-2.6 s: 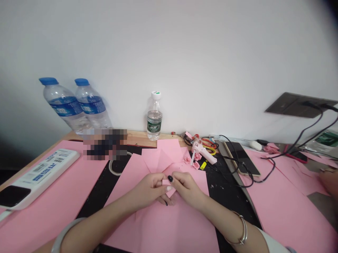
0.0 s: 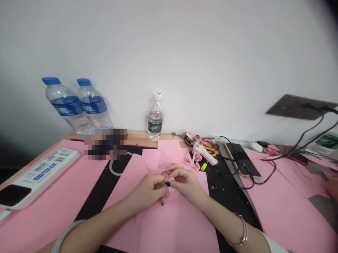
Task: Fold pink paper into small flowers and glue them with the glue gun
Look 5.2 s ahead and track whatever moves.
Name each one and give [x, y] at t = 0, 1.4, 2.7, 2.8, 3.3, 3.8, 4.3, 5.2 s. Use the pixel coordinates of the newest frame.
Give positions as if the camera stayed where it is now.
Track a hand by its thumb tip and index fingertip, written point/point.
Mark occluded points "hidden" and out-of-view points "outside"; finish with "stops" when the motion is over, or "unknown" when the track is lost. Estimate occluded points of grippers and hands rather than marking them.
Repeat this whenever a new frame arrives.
left hand: [167, 189]/[167, 196] [171, 187]/[168, 194] [172, 183]/[173, 190] [172, 184]/[172, 190] [171, 180]/[169, 190] [171, 180]/[169, 189] [175, 186]/[170, 190] [173, 188]/[170, 194]
right hand: [167, 183]/[168, 181] [173, 188]/[161, 181] [168, 179]/[171, 181] [169, 178]/[172, 183] [174, 170]/[170, 180] [175, 169]/[172, 180] [168, 177]/[173, 185] [171, 179]/[169, 187]

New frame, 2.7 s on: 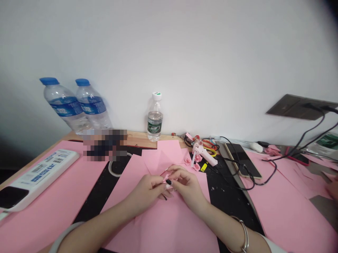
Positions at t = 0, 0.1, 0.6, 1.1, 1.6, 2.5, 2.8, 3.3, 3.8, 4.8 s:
small folded pink paper: [169, 185] [169, 184] [170, 184] [171, 185] [168, 185] [167, 186] [167, 185] [169, 188] [169, 193] [171, 178]
left hand: [171, 184]/[172, 191] [172, 185]/[172, 191] [170, 181]/[168, 192] [171, 181]/[168, 190] [174, 188]/[170, 191] [173, 189]/[169, 196] [174, 188]/[168, 195] [175, 191]/[172, 199] [175, 197]/[171, 200] [168, 187]/[165, 191]
right hand: [168, 180]/[170, 182] [169, 179]/[172, 184] [174, 171]/[170, 182] [174, 170]/[172, 182] [168, 178]/[173, 186] [171, 180]/[168, 188] [179, 182]/[164, 185] [173, 177]/[175, 182] [167, 183]/[175, 196] [175, 175]/[178, 188]

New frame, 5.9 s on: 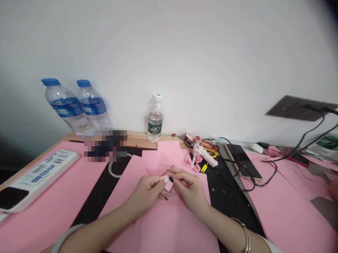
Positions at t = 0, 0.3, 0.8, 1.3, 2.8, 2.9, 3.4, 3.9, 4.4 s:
small folded pink paper: [167, 183] [165, 182] [163, 176] [169, 189] [168, 191] [169, 193] [170, 196] [171, 201] [169, 184]
left hand: [171, 178]/[174, 186] [169, 176]/[169, 188] [170, 176]/[170, 180] [174, 193]/[171, 199] [173, 191]/[169, 198] [173, 192]/[169, 201] [175, 196]/[170, 209] [173, 204]/[165, 216] [173, 184]/[168, 199]
right hand: [173, 178]/[168, 180] [173, 183]/[165, 179] [175, 181]/[164, 174] [171, 182]/[180, 191] [177, 189]/[162, 189] [177, 184]/[164, 191] [167, 184]/[179, 195] [166, 190]/[179, 199] [171, 175]/[167, 179]

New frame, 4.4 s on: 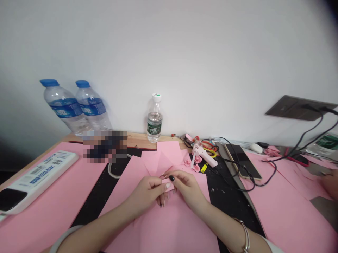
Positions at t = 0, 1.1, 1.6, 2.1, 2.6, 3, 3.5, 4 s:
small folded pink paper: [168, 185] [167, 184] [166, 183] [169, 186] [169, 192] [166, 180] stops
left hand: [172, 184]/[167, 200] [173, 182]/[168, 198] [172, 181]/[168, 195] [174, 186]/[169, 198] [172, 194]/[171, 200] [166, 179]/[168, 183] [166, 179]/[171, 181] [165, 181]/[167, 180]
right hand: [170, 175]/[166, 180] [175, 176]/[164, 179] [174, 181]/[162, 178] [175, 176]/[172, 185] [168, 184]/[180, 196] [172, 177]/[174, 181] [172, 177]/[170, 180] [172, 178]/[169, 180]

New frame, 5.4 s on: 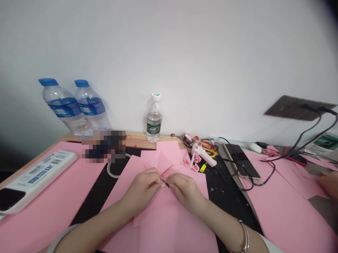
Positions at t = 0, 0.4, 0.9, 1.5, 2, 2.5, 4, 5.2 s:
small folded pink paper: [165, 183] [166, 179] [165, 177] [167, 175] [166, 176] [167, 176] [167, 181] [165, 183]
left hand: [159, 182]/[160, 192] [162, 177]/[164, 181] [163, 177]/[168, 177] [158, 174]/[165, 178] [159, 175]/[167, 180] [160, 175]/[167, 180] [161, 186]/[162, 192] [159, 190]/[158, 194]
right hand: [171, 183]/[165, 187] [171, 179]/[169, 178] [173, 178]/[167, 180] [171, 174]/[169, 180] [169, 177]/[168, 179] [170, 177]/[173, 178] [172, 185]/[176, 191] [171, 190]/[171, 195]

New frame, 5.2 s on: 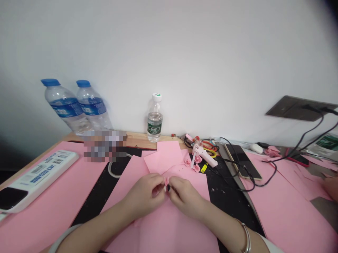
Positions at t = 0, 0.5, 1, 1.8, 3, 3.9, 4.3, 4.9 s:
small folded pink paper: [166, 183] [166, 184] [166, 186] [166, 187] [167, 189] [166, 188] [167, 191] [168, 188]
left hand: [159, 190]/[159, 194] [162, 188]/[163, 194] [166, 185]/[164, 196] [172, 186]/[164, 195] [170, 180]/[165, 197] [167, 178]/[162, 197] [167, 180]/[163, 199] [170, 181]/[166, 197]
right hand: [172, 190]/[172, 196] [170, 187]/[173, 193] [169, 188]/[172, 196] [167, 186]/[168, 196] [168, 186]/[171, 199] [166, 184]/[168, 200] [168, 187]/[167, 203] [168, 184]/[168, 200]

